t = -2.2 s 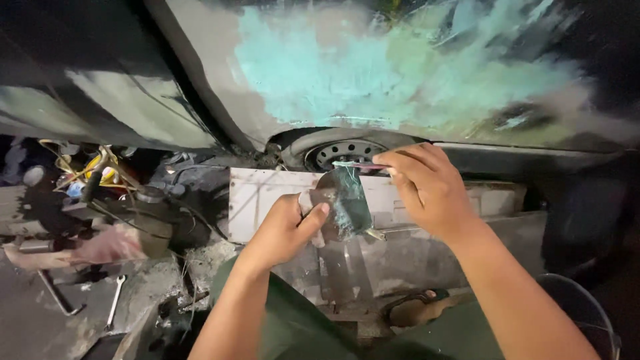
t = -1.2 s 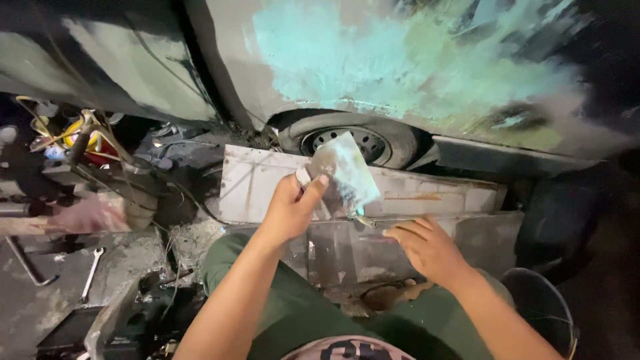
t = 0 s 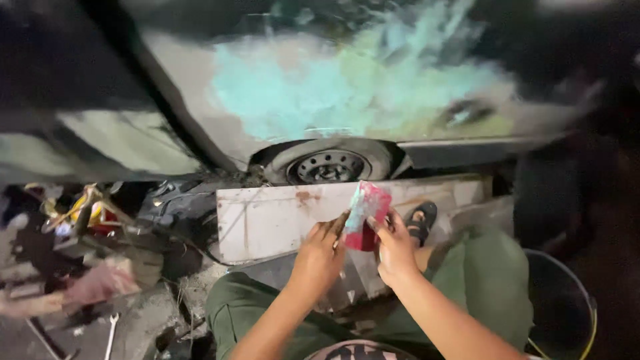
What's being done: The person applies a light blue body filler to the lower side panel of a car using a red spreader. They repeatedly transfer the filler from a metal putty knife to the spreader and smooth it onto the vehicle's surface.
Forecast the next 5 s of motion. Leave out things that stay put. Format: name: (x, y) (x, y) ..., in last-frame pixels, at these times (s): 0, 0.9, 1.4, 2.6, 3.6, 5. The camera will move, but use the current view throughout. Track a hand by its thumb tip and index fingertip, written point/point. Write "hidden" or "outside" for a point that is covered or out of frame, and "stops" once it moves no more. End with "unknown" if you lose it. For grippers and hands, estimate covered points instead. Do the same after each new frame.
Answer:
red plastic spreader: (367, 216) (388, 201) (376, 194) (431, 177) (515, 4) (524, 18)
wide metal scraper blade: (348, 215) (373, 203) (347, 216) (357, 174) (391, 18) (395, 95)
left hand: (344, 241)/(347, 214) (355, 231)/(360, 214) (323, 227)/(339, 212) (345, 174)/(355, 177) (383, 34)/(390, 32) (385, 88)/(393, 90)
right hand: (372, 220)/(377, 210) (383, 200)/(392, 188) (392, 202)/(390, 187) (434, 181)/(439, 175) outside (522, 24)/(531, 15)

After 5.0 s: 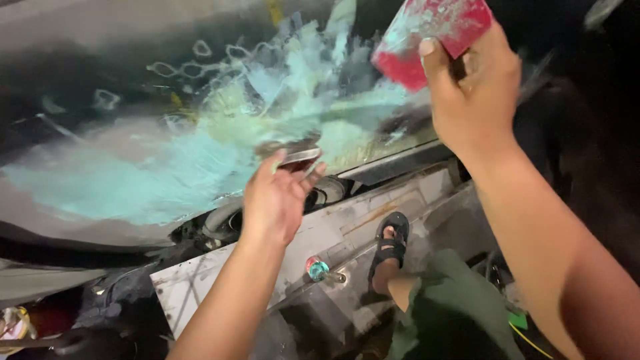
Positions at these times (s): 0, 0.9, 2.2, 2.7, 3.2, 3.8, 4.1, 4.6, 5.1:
red plastic spreader: (432, 35) (389, 186) (300, 341) (347, 358) (342, 349) (376, 345) (345, 343) (327, 344) (324, 316)
wide metal scraper blade: (298, 158) (291, 181) (262, 357) (242, 353) (237, 339) (264, 325) outside (238, 356) (283, 357)
left hand: (281, 154)/(295, 151) (279, 184)/(295, 182) outside outside outside/(231, 352) outside/(250, 327) outside outside outside/(277, 342)
right hand: (432, 43)/(440, 29) (401, 193)/(392, 185) (316, 356)/(293, 346) (367, 355)/(349, 346) (346, 355)/(340, 336) (381, 346)/(378, 329) (357, 350)/(340, 341) (347, 348)/(328, 338) (334, 311)/(332, 295)

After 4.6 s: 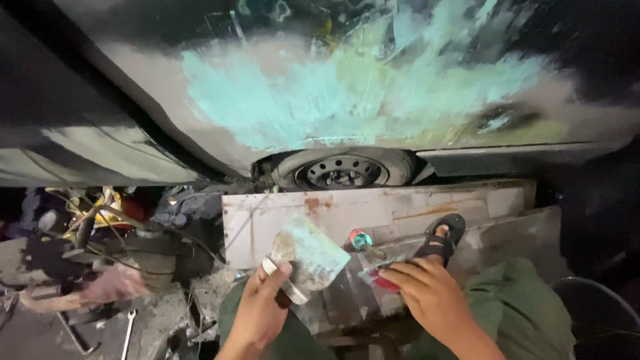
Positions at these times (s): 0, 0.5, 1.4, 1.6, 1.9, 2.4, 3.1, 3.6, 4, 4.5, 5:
red plastic spreader: (382, 276) (387, 251) (381, 275) (375, 283) (384, 279) (397, 274) (395, 271) (330, 284) (296, 263) (305, 260) (310, 263)
wide metal scraper blade: (307, 257) (350, 264) (351, 291) (346, 295) (338, 275) (334, 274) (334, 282) (336, 263) (302, 247) (312, 245) (317, 248)
left hand: (290, 265)/(299, 263) (338, 280)/(350, 250) (332, 297)/(340, 292) (329, 299)/(337, 293) (315, 289)/(329, 273) (329, 297)/(332, 282) (328, 300)/(333, 294) (319, 290)/(322, 285) (290, 266)/(289, 260) (299, 264)/(299, 259) (304, 268)/(303, 262)
right hand: (399, 286)/(385, 271) (400, 247)/(398, 237) (381, 281)/(372, 269) (392, 283)/(369, 277) (421, 287)/(409, 271) (403, 273)/(402, 261) (403, 280)/(408, 251) (334, 321)/(346, 295) (374, 279)/(381, 270) (379, 265)/(385, 255) (379, 257)/(378, 256)

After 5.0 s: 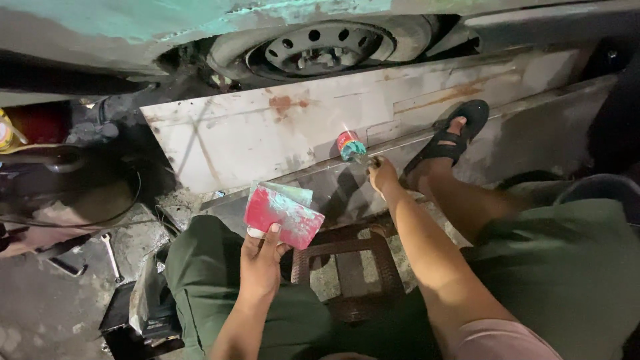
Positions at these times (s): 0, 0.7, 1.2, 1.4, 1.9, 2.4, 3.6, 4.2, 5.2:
red plastic spreader: (283, 217) (289, 218) (291, 214) (291, 217) (287, 216) (291, 218) (292, 216) (291, 216) (336, 325)
wide metal scraper blade: (291, 195) (296, 195) (298, 192) (298, 195) (294, 193) (300, 196) (301, 195) (298, 194) (361, 297)
small putty knife with wooden handle: (369, 162) (369, 162) (373, 160) (373, 161) (372, 159) (370, 160) (370, 159) (378, 162) (449, 293)
left hand: (275, 228)/(274, 216) (280, 225)/(283, 212) (283, 225)/(283, 210) (283, 222)/(289, 210) (279, 223)/(280, 211) (283, 226)/(283, 214) (284, 226)/(284, 213) (283, 225)/(279, 208) (329, 331)/(335, 321)
right hand: (371, 165)/(370, 162) (374, 159)/(371, 164) (373, 158)/(371, 156) (375, 159)/(372, 157) (377, 157)/(375, 155) (373, 156)/(372, 161) (372, 159)/(370, 160) (385, 162)/(381, 162) (481, 300)/(463, 268)

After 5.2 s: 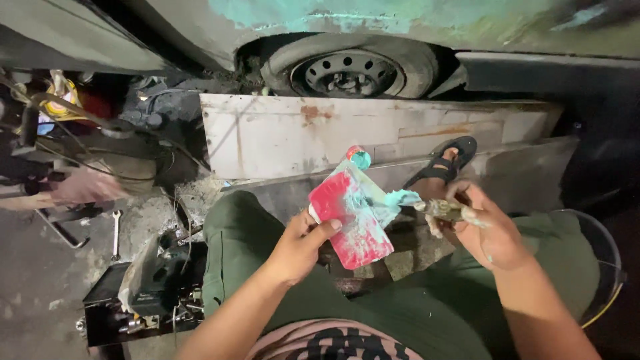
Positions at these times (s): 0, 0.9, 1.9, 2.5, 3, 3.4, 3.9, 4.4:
red plastic spreader: (350, 220) (343, 243) (332, 202) (354, 213) (340, 210) (335, 226) (323, 211) (348, 195)
wide metal scraper blade: (372, 198) (381, 223) (350, 174) (370, 194) (359, 190) (368, 206) (352, 187) (362, 186)
small putty knife with wooden handle: (436, 207) (423, 225) (424, 204) (417, 204) (423, 198) (403, 208) (419, 198) (413, 196)
left hand: (345, 222)/(349, 219) (334, 238)/(341, 236) (327, 212)/(336, 212) (356, 230)/(352, 219) (335, 221)/(330, 221) (329, 221)/(336, 215) (316, 213)/(320, 206) (350, 211)/(349, 190)
right hand: (459, 216)/(447, 199) (447, 230)/(437, 216) (440, 214)/(430, 198) (433, 212)/(424, 202) (434, 205)/(425, 191) (417, 215)/(412, 196) (437, 205)/(428, 187) (428, 205)/(420, 195)

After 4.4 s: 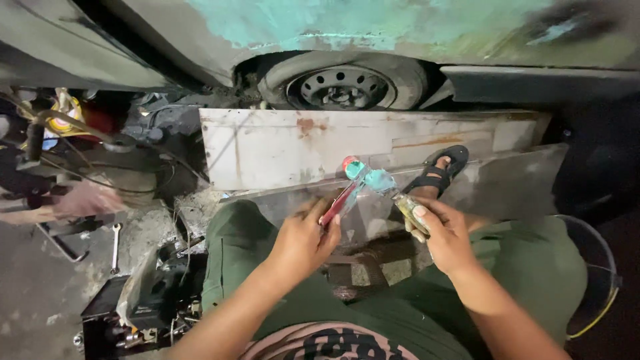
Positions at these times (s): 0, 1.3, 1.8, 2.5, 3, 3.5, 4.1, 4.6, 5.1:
red plastic spreader: (340, 202) (332, 224) (296, 200) (288, 222) (303, 207) (320, 200) (344, 220) (367, 217) (377, 209)
wide metal scraper blade: (353, 194) (361, 204) (322, 176) (304, 199) (316, 185) (321, 168) (337, 187) (336, 203) (337, 204)
small putty knife with wooden handle: (403, 203) (399, 206) (404, 183) (373, 177) (363, 184) (363, 184) hidden hidden hidden
left hand: (342, 218)/(341, 197) (327, 224)/(334, 221) (289, 201)/(293, 197) (278, 221)/(281, 213) (294, 208)/(300, 206) (314, 208)/(317, 204) (339, 246)/(351, 232) (332, 253)/(329, 256) (330, 235)/(335, 227)
right hand: (419, 212)/(412, 203) (405, 216)/(402, 195) (412, 194)/(408, 178) (371, 183)/(374, 184) (380, 173)/(390, 176) (346, 241)/(344, 232) (370, 231)/(361, 229) (397, 222)/(388, 214) (394, 215)/(396, 201)

